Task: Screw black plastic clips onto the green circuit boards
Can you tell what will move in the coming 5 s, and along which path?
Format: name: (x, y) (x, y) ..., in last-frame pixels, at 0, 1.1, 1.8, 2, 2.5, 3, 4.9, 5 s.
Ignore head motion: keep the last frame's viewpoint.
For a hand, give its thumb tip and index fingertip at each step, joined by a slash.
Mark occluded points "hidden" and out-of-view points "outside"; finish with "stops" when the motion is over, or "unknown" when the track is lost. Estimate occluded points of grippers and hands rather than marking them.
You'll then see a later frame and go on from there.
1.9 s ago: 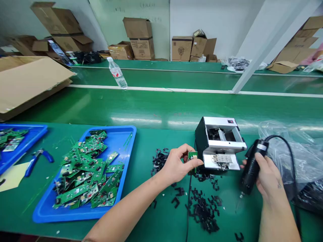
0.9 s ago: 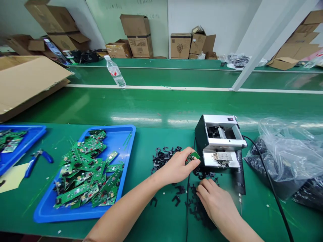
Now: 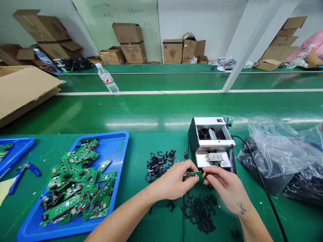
black electric screwdriver: (232, 161) (232, 161) (232, 161) (232, 161) (232, 161) (232, 161) hidden (273, 160)
small green circuit board: (195, 175) (195, 175) (198, 166) (197, 163) stops
left hand: (198, 178)/(198, 177) (197, 179)/(195, 176) (196, 170)/(199, 174) (192, 167)/(195, 171) (188, 167)/(193, 168) stops
right hand: (208, 176)/(203, 173) (207, 178)/(206, 181) (207, 172)/(204, 173) (204, 169)/(200, 170) (235, 155)/(239, 154) (203, 167)/(201, 162) unknown

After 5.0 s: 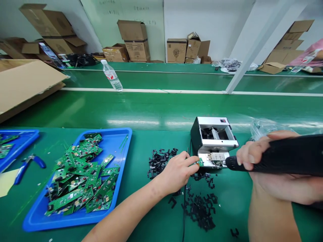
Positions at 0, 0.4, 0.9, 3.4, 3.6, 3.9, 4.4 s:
black electric screwdriver: (280, 158) (270, 154) (256, 139) hidden (256, 156) (249, 152) (241, 155)
right hand: outside/(260, 133) (310, 166)/(242, 141) (312, 139)/(235, 123) unknown

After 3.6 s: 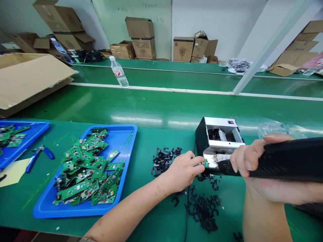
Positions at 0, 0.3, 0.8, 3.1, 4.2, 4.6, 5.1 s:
black electric screwdriver: (278, 161) (272, 156) (265, 158) (246, 169) stops
small green circuit board: (204, 163) (204, 163) (204, 163) (200, 117) stops
small green circuit board: hidden hidden hidden (121, 140) (195, 176) (196, 168) (193, 169)
black plastic clip: hidden hidden hidden (177, 189) (206, 181) (207, 180) (211, 181)
left hand: (196, 169)/(200, 169) (196, 169)/(200, 170) (196, 169)/(200, 170) (124, 143)/(121, 141) (195, 178)/(195, 178) (199, 176)/(197, 169) (197, 169)/(200, 169)
right hand: outside/(266, 136) outside/(257, 134) outside/(242, 149) (179, 189)/(179, 193) (210, 178)/(211, 183) (212, 181)/(212, 185) (214, 178)/(215, 181)

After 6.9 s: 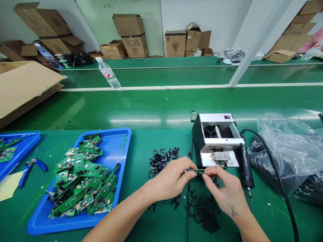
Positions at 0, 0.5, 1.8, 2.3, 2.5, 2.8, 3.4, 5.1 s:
black electric screwdriver: (245, 165) (245, 165) (281, 166) (282, 162) (283, 159) (284, 154) (283, 159) hidden
small green circuit board: (194, 171) (197, 170) (205, 161) stops
left hand: (195, 172)/(196, 176) (195, 170)/(198, 175) (191, 169)/(201, 170) stops
right hand: (205, 175)/(205, 177) (207, 173)/(206, 175) (275, 158)/(261, 161) unknown

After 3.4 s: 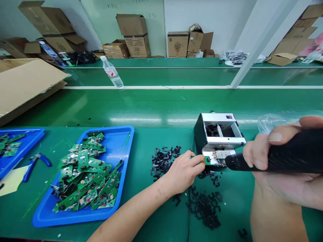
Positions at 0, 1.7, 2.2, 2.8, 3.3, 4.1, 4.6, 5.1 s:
black electric screwdriver: (283, 155) hidden (276, 163) (277, 152) (271, 159) (264, 145) (252, 154) (246, 158)
small green circuit board: (206, 160) (207, 160) (207, 161) (206, 160) (206, 160) (207, 161) (208, 161) (189, 155)
left hand: (194, 167)/(201, 168) (194, 168)/(202, 168) (193, 168)/(202, 168) (194, 168)/(201, 168) (195, 167)/(202, 168) (197, 167)/(202, 168) (201, 168)/(204, 168) (200, 159)/(192, 155)

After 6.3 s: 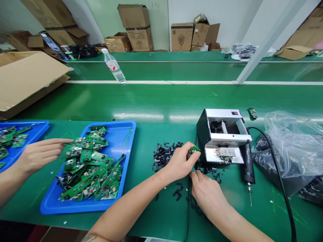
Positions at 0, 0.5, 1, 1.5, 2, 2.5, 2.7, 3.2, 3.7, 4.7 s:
black electric screwdriver: (247, 162) (247, 162) (247, 162) (247, 162) (247, 162) (247, 162) (247, 162) (245, 151) outside hidden
small green circuit board: (193, 151) (193, 152) (196, 161) (199, 165) (201, 163) (205, 157) stops
black plastic clip: hidden hidden (204, 173) (208, 169) (206, 166) hidden hidden hidden hidden hidden
left hand: (199, 151)/(196, 156) (196, 153)/(195, 152) (200, 164)/(200, 163) (201, 169)/(200, 166) (201, 163)/(202, 167) (201, 161)/(205, 165) (199, 162)/(204, 165) (195, 159)/(203, 163) (192, 159)/(203, 163) (194, 161)/(201, 163)
right hand: (200, 183)/(193, 182) (197, 180)/(190, 182) (206, 176)/(205, 178) (209, 168)/(210, 171) (210, 166)/(210, 169) (212, 163)/(210, 164) (213, 162)/(210, 164) (236, 150)/(242, 148) outside/(301, 138) outside/(269, 140)

